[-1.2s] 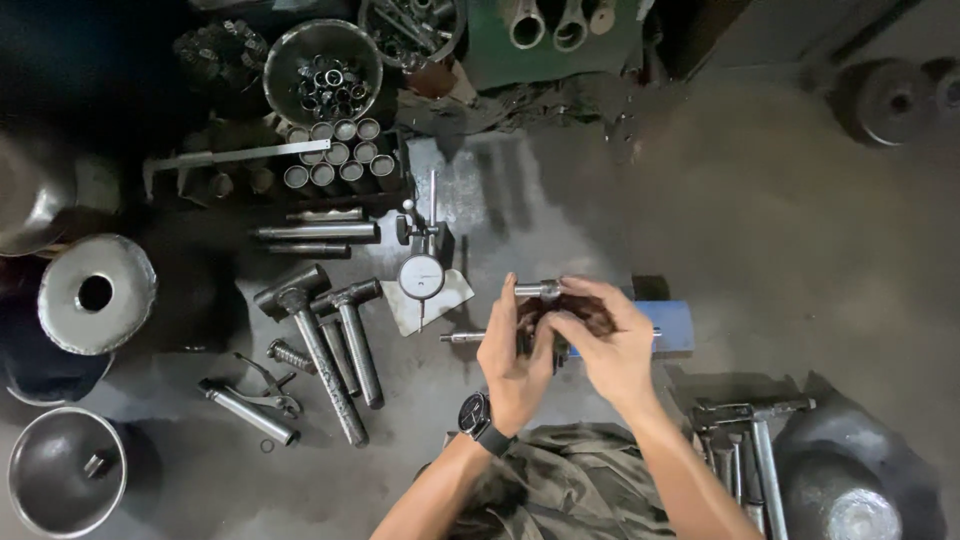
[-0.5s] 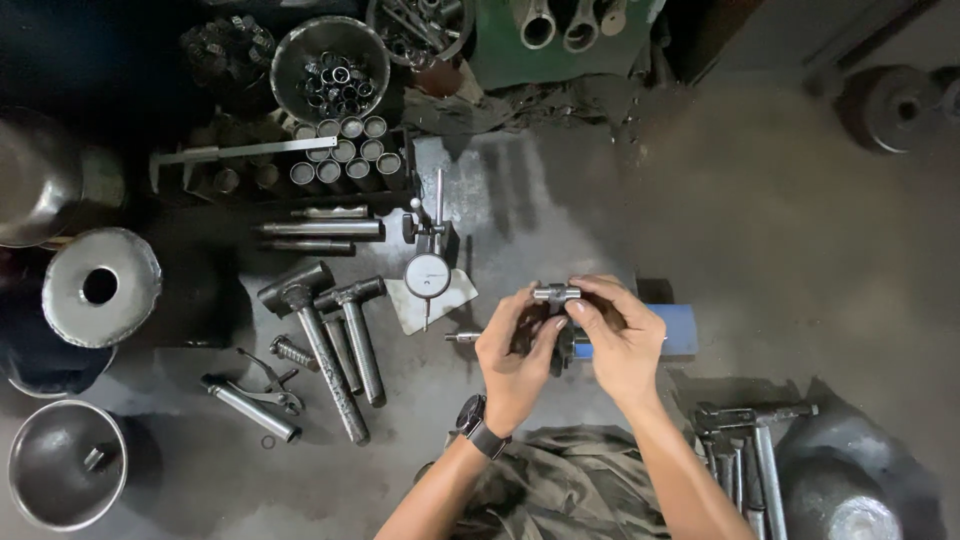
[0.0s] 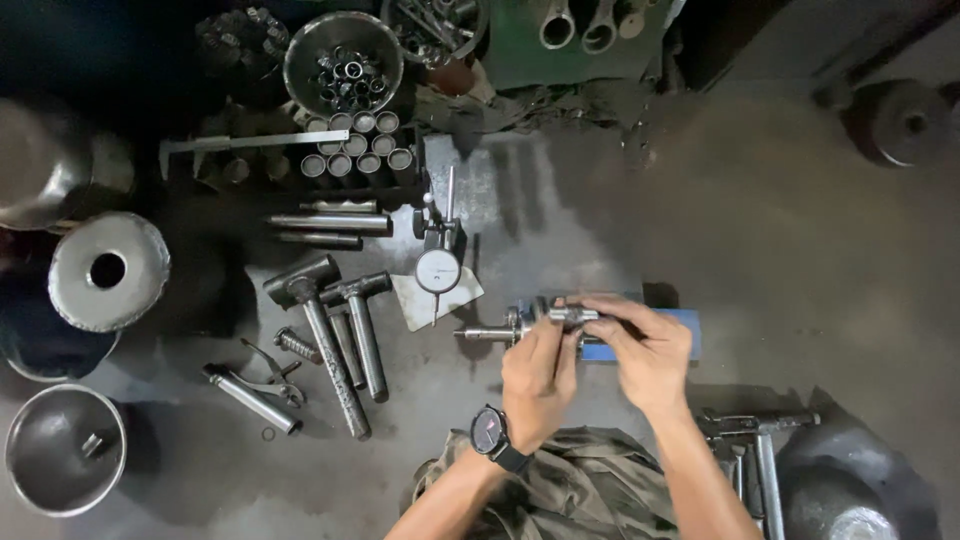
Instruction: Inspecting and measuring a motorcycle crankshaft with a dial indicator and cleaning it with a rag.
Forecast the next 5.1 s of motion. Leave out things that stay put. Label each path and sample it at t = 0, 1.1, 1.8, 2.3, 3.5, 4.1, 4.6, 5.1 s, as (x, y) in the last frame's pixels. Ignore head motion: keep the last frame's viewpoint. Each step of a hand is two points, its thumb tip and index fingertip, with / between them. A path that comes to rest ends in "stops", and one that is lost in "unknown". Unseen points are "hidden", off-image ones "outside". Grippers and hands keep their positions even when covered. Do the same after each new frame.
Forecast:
steel crankshaft with connecting rod: (552, 328) (556, 401) (571, 397) (611, 413) hidden hidden (582, 408) (436, 393)
dial indicator on magnetic stand: (441, 255) (441, 255) (441, 255) (441, 255) (510, 197) (502, 186) (503, 155) (503, 155)
left hand: (571, 334)/(568, 319) (563, 398)/(572, 382) (581, 438)/(607, 419) (583, 369)/(624, 273) (485, 207)/(482, 157) (488, 209)/(479, 207) (508, 440)/(510, 404) (414, 480)/(418, 485)
right hand: (594, 324)/(590, 304) (563, 481)/(560, 384) (588, 449)/(570, 371) (650, 442)/(643, 420) unknown

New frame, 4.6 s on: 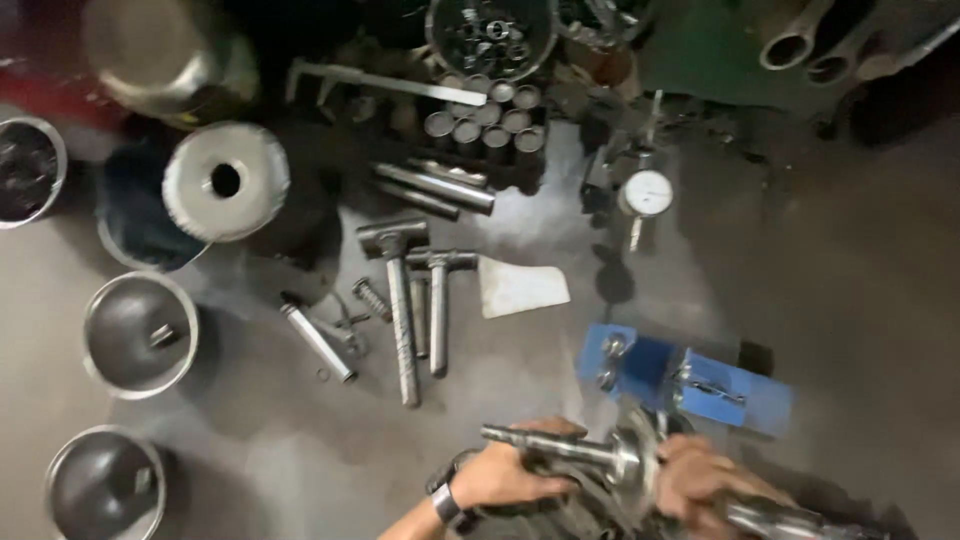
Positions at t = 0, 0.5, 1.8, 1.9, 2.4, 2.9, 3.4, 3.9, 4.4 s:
steel crankshaft with connecting rod: (654, 465) (493, 395) (479, 392) stops
flat white sheet: (522, 287) (522, 287) (539, 270) (529, 286) (604, 411) (623, 359) (613, 337) (579, 265) (570, 273)
blue roller truing stand: (690, 384) (690, 384) (690, 384) (690, 384) (690, 384) (701, 375) (684, 348) (649, 272) (648, 279)
left hand: (566, 473)/(575, 436) (461, 485)/(464, 490) (539, 315)/(535, 242) (542, 326)/(520, 245) (620, 437)/(586, 367) (631, 387)/(603, 323) (607, 343)/(604, 281) (568, 262)/(565, 226) (475, 435)/(473, 433)
right hand: (682, 505)/(686, 491) (496, 414)/(483, 398) (543, 460)/(541, 441) (563, 476)/(561, 460) (611, 471)/(614, 480) (681, 409)/(708, 378) (703, 390)/(703, 317) (675, 314)/(682, 252) (545, 472)/(542, 457)

